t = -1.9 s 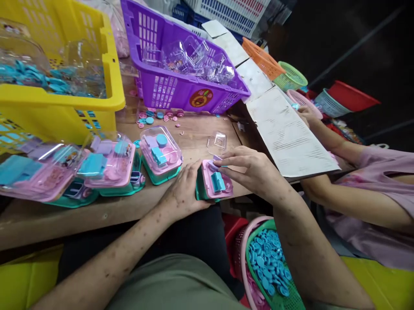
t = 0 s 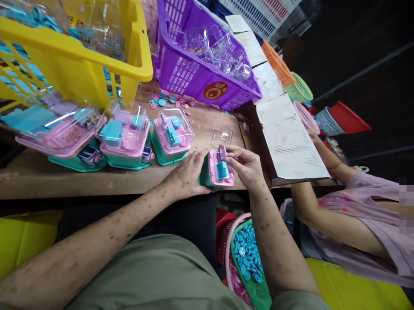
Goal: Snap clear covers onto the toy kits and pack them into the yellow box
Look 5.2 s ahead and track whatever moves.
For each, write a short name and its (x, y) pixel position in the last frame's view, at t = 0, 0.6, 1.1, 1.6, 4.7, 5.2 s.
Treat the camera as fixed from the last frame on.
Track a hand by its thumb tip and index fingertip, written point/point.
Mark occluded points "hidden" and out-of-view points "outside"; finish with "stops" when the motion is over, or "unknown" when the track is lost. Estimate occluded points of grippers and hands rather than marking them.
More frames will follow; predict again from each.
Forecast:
clear plastic cover: (223, 136) (223, 136) (223, 137) (223, 166) hidden hidden
right hand: (222, 160)/(225, 160) (222, 162)/(222, 165) (222, 136)/(226, 123) (216, 184)/(207, 152) unknown

